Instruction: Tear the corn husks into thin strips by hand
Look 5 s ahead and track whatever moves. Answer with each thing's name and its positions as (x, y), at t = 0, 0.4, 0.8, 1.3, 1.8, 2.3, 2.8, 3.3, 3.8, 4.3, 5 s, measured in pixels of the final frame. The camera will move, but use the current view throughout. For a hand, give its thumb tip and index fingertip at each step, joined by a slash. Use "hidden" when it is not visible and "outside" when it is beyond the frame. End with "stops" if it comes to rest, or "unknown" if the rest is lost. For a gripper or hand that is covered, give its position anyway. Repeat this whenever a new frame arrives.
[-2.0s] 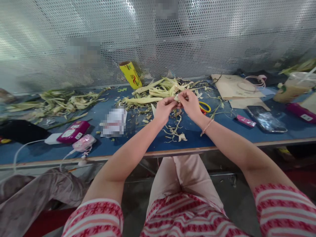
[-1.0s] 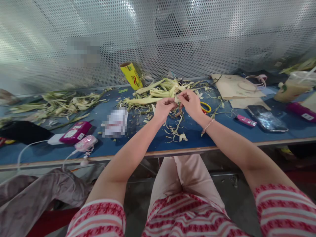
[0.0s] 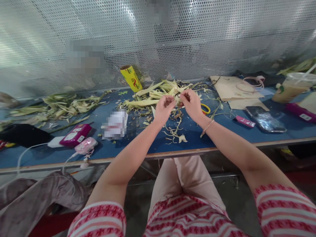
left hand: (176, 102)/(173, 100) (178, 106)/(176, 97) (179, 103)/(177, 100) (180, 106)/(178, 103) (178, 104)/(174, 100) (173, 98)/(172, 101) (169, 96)/(167, 102) (170, 97)/(168, 101) (168, 95)/(167, 99) (164, 92)/(165, 98) (165, 91)/(167, 100)
right hand: (179, 95)/(181, 97) (180, 94)/(182, 97) (181, 97)/(182, 99) (181, 91)/(183, 97) (176, 97)/(179, 100) (178, 99)/(179, 101) (171, 100)/(176, 104) (174, 95)/(178, 102) stops

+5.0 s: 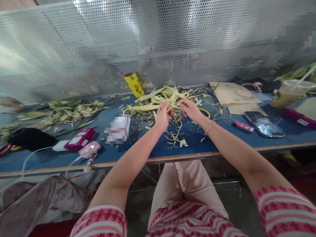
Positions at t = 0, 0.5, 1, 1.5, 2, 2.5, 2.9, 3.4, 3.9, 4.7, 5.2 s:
left hand: (167, 97)/(168, 105) (172, 102)/(171, 108) (173, 104)/(172, 109) (174, 107)/(172, 111) unknown

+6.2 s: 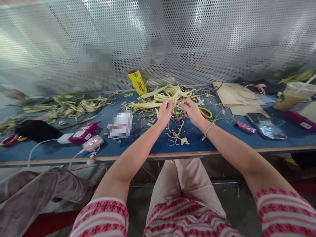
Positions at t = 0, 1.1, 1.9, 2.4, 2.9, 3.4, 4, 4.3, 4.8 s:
right hand: (178, 101)/(182, 105) (180, 101)/(183, 103) (180, 100)/(184, 102) (180, 101)/(183, 101) (182, 102)/(187, 98) (181, 103)/(184, 97) (179, 104)/(182, 99) (178, 106)/(181, 100) (178, 109)/(177, 111)

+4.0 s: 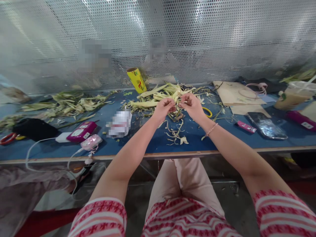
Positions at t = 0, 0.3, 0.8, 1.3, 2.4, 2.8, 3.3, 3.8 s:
left hand: (178, 101)/(173, 103) (178, 102)/(173, 103) (176, 104)/(174, 102) (176, 108)/(177, 107) (176, 104)/(173, 108) (179, 109)/(177, 110) (180, 104)/(177, 109) (180, 102)/(177, 107)
right hand: (179, 103)/(182, 98) (178, 105)/(181, 99) (177, 108)/(176, 110) (178, 105)/(177, 107) (179, 104)/(179, 108) (178, 105)/(176, 108) (177, 106)/(180, 104) (177, 104)/(181, 105)

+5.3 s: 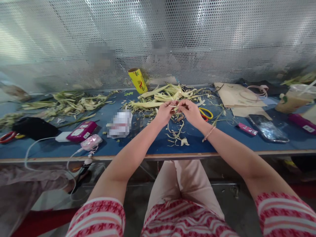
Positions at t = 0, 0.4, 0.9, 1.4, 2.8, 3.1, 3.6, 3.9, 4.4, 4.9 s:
left hand: (178, 99)/(176, 104) (176, 100)/(175, 100) (179, 104)/(176, 105) (180, 108)/(177, 106) (183, 108)/(177, 107) (182, 107)/(178, 107) (182, 109)/(177, 107) (182, 108)/(177, 106) stops

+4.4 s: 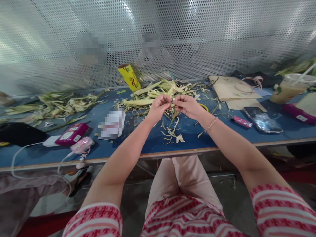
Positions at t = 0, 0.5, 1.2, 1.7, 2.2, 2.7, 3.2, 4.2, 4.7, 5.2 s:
left hand: (172, 104)/(170, 101) (174, 102)/(168, 100) (174, 102)/(170, 100) (173, 101)/(167, 99) (171, 101)/(166, 96) (170, 102)/(170, 98) (169, 104)/(171, 101) (169, 96)/(166, 102) (171, 98)/(168, 103) unknown

